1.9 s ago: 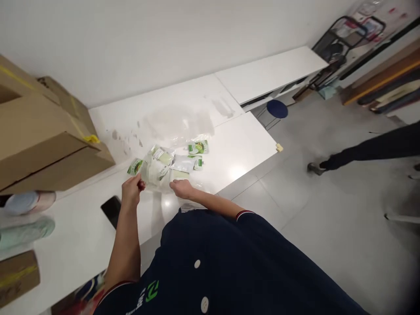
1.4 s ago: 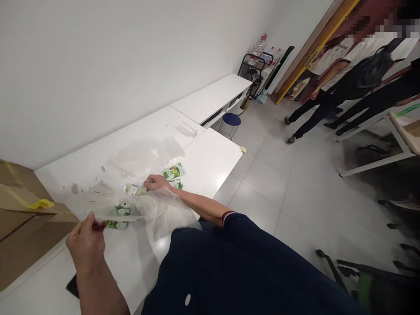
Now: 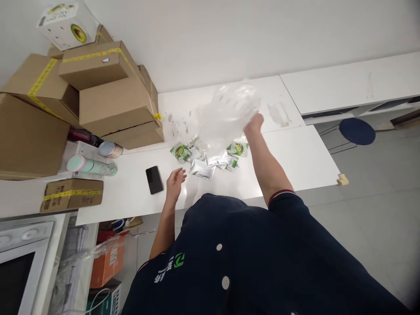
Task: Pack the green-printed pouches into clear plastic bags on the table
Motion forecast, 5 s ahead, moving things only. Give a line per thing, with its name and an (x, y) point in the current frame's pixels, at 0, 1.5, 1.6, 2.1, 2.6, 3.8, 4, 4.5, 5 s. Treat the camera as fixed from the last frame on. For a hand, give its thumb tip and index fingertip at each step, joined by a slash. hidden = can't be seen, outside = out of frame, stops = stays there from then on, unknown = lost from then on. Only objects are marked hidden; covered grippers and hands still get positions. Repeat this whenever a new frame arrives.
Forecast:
silver-backed pale green pouch: (202, 170) (202, 170) (202, 170) (202, 170) (202, 170) (214, 146) (198, 161) (194, 181) (193, 183)
clear plastic bag: hidden (230, 119) (230, 119) (218, 122) (183, 166) (183, 171) stops
left hand: (182, 172)/(182, 169) (190, 143)/(187, 144) (188, 144)/(186, 145) (185, 164)/(188, 165) (180, 177)/(180, 178) (182, 187)/(183, 189) (182, 190)/(183, 192) stops

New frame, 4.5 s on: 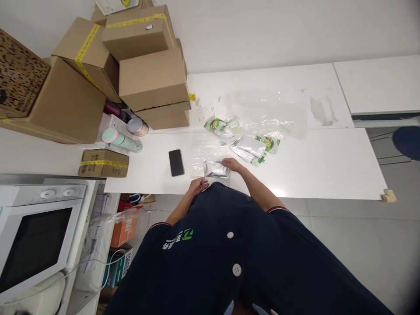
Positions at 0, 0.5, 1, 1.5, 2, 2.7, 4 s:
silver-backed pale green pouch: (217, 169) (215, 171) (213, 171) (216, 172) (211, 176) (216, 169) (212, 169)
clear plastic bag: (207, 157) (208, 158) (208, 159) (206, 164) (203, 169) (208, 164) (208, 162)
left hand: (204, 177)/(204, 178) (205, 177)/(205, 179) (203, 176)/(205, 177) (201, 167)/(205, 169) (209, 188)/(211, 171) (206, 171)/(211, 170) (209, 165)/(212, 169)
right hand: (222, 163)/(223, 165) (221, 165)/(219, 166) (223, 181)/(216, 173) (221, 166)/(218, 167) (215, 167)/(216, 166) (224, 172)/(220, 169) (218, 173)/(220, 172)

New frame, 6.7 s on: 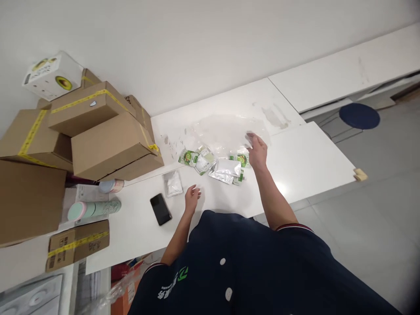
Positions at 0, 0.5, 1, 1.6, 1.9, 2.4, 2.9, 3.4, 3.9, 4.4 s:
silver-backed pale green pouch: (228, 168) (228, 168) (226, 168) (225, 168) (232, 164) (212, 197) (208, 200) (214, 199) stops
clear plastic bag: (230, 136) (220, 182) (209, 178) (206, 188) (206, 188) (206, 188) (206, 190) (209, 192) (213, 193) (212, 198)
left hand: (197, 188)/(195, 185) (211, 179)/(209, 181) (199, 197)/(196, 194) (207, 204)/(205, 204) (206, 204)/(206, 204) (207, 207)/(207, 207) (205, 205)/(206, 206) (208, 207)/(209, 203) (211, 201)/(216, 193) (208, 198)/(205, 195)
right hand: (251, 137)/(246, 132) (231, 200)/(227, 184) (223, 180)/(219, 166) (232, 172)/(230, 167) (238, 169)/(237, 169) (216, 194)/(214, 193) (221, 211)/(212, 200) (220, 197)/(220, 199) (220, 208)/(218, 194) (222, 197)/(221, 199)

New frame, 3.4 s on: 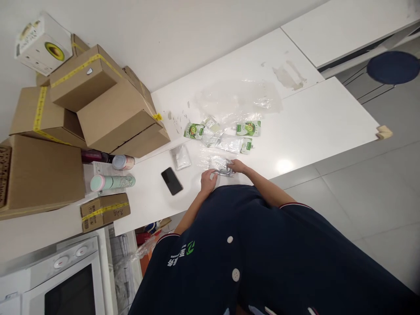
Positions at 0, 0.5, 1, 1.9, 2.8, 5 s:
silver-backed pale green pouch: (222, 170) (223, 170) (221, 168) (218, 169) (218, 174) (189, 176)
clear plastic bag: (216, 163) (220, 164) (219, 167) (212, 169) (217, 171) (189, 176)
left hand: (216, 175)/(217, 171) (218, 170)/(223, 163) (215, 167)/(212, 165) (213, 174)/(217, 180) (210, 160)/(202, 152) (221, 158)/(217, 160)
right hand: (227, 166)/(227, 168) (227, 175)/(226, 163) (229, 165)/(228, 168) (225, 166)/(226, 167) (216, 159)/(213, 151) (224, 171)/(224, 172)

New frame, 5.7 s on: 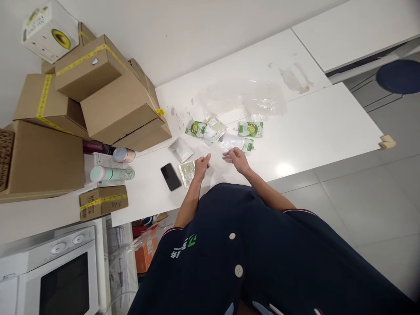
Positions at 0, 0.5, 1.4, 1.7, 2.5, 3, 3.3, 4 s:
silver-backed pale green pouch: (231, 143) (229, 143) (226, 144) (231, 144) (223, 165) (221, 164) (221, 166) (217, 160)
clear plastic bag: (219, 156) (213, 143) (217, 150) (219, 151) (219, 151) (220, 151) (217, 154) (211, 156)
right hand: (229, 149)/(230, 154) (232, 140)/(231, 147) (233, 145)/(236, 139) (239, 141)/(240, 140) (228, 161)/(226, 162) (225, 172)/(223, 159) (230, 168)/(225, 165) (221, 157)/(221, 150)

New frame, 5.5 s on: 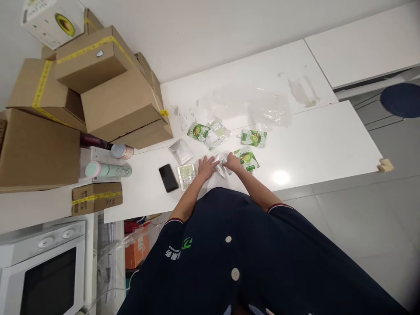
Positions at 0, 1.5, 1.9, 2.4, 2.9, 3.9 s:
silver-backed pale green pouch: (220, 165) (214, 176) (214, 182) (206, 175) (195, 161) (196, 158)
green avocado-print pouch: (247, 159) (247, 159) (247, 159) (247, 159) (245, 156) (233, 141)
clear plastic bag: (219, 164) (213, 174) (214, 180) (206, 174) (195, 161) (196, 158)
clear plastic bag: (268, 108) (268, 108) (268, 108) (268, 108) (268, 108) (268, 100)
left hand: (214, 170)/(218, 161) (208, 163)/(202, 152) (209, 168)/(209, 161) (203, 164)/(200, 163) (189, 154)/(184, 151) (225, 163)/(227, 154)
right hand: (223, 164)/(228, 157) (219, 163)/(215, 157) (220, 170)/(216, 166) (212, 164)/(211, 158) (245, 163)/(255, 156) (280, 107)/(276, 108)

